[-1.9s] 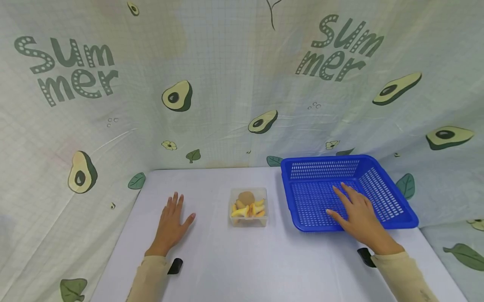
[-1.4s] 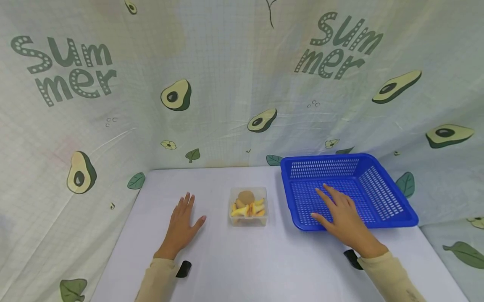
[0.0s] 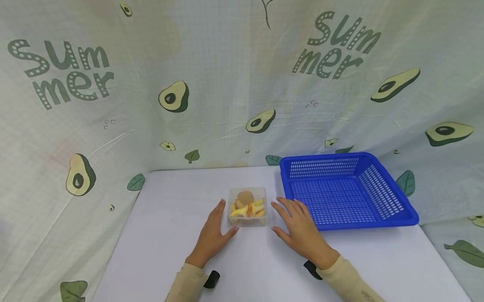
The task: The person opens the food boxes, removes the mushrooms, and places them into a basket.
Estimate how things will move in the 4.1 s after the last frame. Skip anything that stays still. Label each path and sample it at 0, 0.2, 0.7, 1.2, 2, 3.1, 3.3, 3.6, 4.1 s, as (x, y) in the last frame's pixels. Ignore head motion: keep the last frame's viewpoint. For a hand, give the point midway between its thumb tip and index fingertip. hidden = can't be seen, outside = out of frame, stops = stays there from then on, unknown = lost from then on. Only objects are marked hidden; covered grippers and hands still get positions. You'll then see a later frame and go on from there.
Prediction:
right hand: (274, 219) (268, 221) (257, 223) (254, 220) (249, 218) stops

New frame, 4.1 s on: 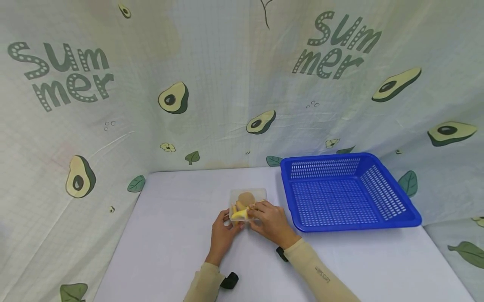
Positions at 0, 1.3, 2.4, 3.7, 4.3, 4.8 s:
left hand: (238, 221) (240, 222) (231, 213) stops
right hand: (249, 220) (250, 220) (260, 195) (265, 179) (263, 176) (261, 174)

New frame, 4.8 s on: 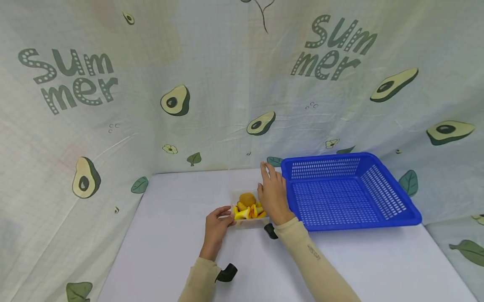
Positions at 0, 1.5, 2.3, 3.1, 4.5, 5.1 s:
yellow chanterelle mushroom: (243, 214) (243, 214) (241, 214) (244, 207) (287, 202) (308, 190)
right hand: (262, 174) (256, 203) (247, 213) (254, 211) (298, 209) (320, 198)

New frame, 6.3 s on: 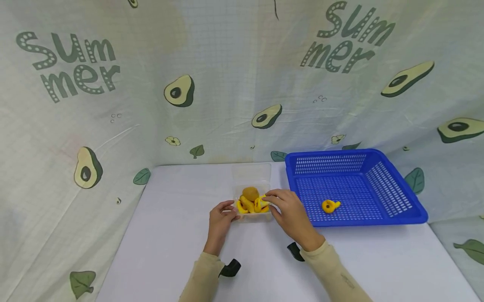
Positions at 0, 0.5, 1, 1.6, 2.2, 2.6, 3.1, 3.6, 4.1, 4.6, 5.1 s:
yellow chanterelle mushroom: (259, 202) (259, 202) (258, 203) (258, 203) (257, 204) (255, 202) (256, 196) (264, 193) (281, 190) (302, 188) (317, 190)
right hand: (268, 206) (259, 205) (258, 208) (257, 209) (257, 208) (258, 205) (260, 201) (269, 199) (287, 196) (309, 194) (324, 196)

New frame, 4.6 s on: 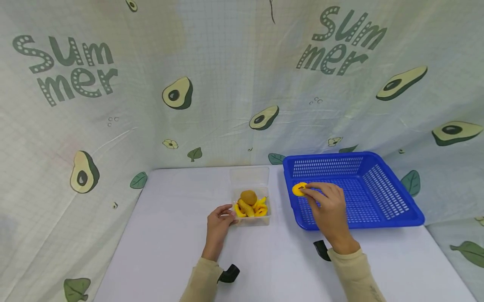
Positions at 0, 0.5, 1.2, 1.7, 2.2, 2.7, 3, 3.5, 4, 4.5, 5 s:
yellow chanterelle mushroom: (299, 189) (314, 190) (309, 187) (319, 180) stops
right hand: (307, 195) (321, 197) (321, 196) (288, 205) (265, 208) (254, 203) stops

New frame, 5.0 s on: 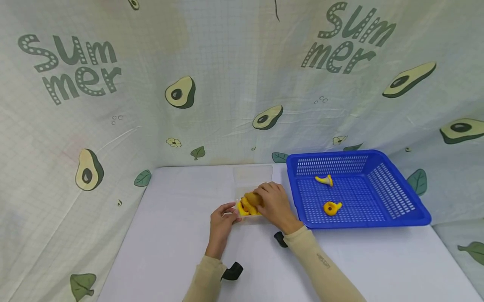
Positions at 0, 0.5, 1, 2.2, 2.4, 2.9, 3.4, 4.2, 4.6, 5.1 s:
brown mushroom with round cap: (253, 199) (259, 199) (267, 198) (312, 188) (316, 186) (306, 188) stops
right hand: (256, 201) (263, 201) (275, 203) (320, 193) (327, 194) (337, 193) (327, 196) (275, 206) (257, 208) (248, 207)

